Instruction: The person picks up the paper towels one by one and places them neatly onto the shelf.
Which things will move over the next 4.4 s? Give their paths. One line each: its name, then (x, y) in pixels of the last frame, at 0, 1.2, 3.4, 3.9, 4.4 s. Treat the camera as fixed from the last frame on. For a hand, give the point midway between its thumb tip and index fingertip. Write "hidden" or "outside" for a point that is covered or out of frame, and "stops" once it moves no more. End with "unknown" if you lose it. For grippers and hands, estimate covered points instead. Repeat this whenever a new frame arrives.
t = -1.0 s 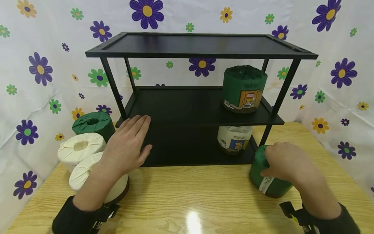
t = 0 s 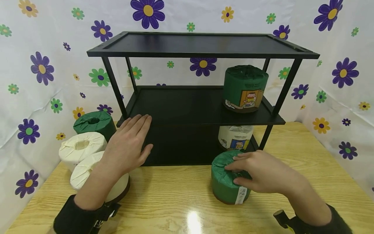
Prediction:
green wrapped paper roll: (231, 177) (235, 178) (229, 184) stops
right hand: (222, 171) (223, 152) (224, 162) stops

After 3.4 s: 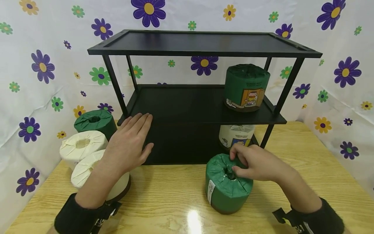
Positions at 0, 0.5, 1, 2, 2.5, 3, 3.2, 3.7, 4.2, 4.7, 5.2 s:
green wrapped paper roll: (229, 184) (228, 184) (228, 184) (227, 184) (227, 183) (226, 181) (226, 180) (225, 178) (226, 176) (226, 178) (223, 179)
right hand: (224, 162) (223, 163) (224, 163) (228, 184) (226, 183) (224, 181) (224, 181) (223, 180) (230, 175) (233, 172) (227, 176)

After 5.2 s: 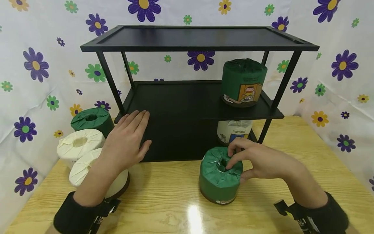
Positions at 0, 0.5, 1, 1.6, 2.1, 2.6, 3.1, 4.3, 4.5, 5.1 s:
green wrapped paper roll: (221, 175) (220, 176) (221, 177) (223, 178) (223, 178) (225, 166) (224, 128) (198, 93) (199, 90) (201, 84)
right hand: (225, 173) (222, 176) (221, 177) (220, 180) (222, 181) (224, 169) (225, 134) (194, 85) (192, 83) (194, 76)

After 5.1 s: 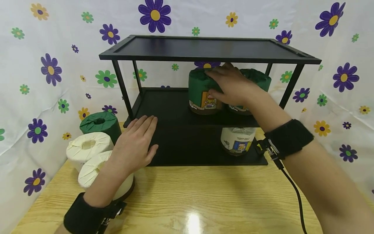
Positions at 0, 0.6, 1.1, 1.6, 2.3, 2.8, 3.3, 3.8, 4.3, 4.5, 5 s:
green wrapped paper roll: (102, 128) (102, 128) (102, 128) (102, 128) (102, 128) (108, 131) (108, 130) (96, 109) (90, 114) (99, 122) (140, 150)
left hand: (153, 132) (153, 131) (153, 132) (140, 130) (109, 126) (108, 126) (106, 120) (95, 104) (86, 111) (92, 120) (128, 151)
right hand: (201, 84) (237, 111) (246, 124) (245, 124) (245, 124) (246, 124) (246, 123) (246, 123) (247, 124) (249, 125) (252, 129)

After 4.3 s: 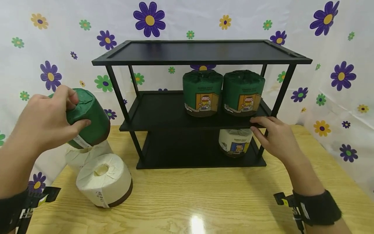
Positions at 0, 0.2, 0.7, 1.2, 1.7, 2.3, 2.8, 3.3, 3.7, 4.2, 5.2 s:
green wrapped paper roll: (83, 118) (90, 125) (125, 151) (164, 180) (171, 179) (170, 179) (170, 178) stops
left hand: (83, 115) (88, 123) (122, 154) (163, 180) (174, 182) (178, 177) (174, 180) (168, 181) (167, 180) (174, 181) (171, 180)
right hand: (242, 125) (244, 126) (247, 130) (249, 131) (248, 131) (247, 131) (243, 126) stops

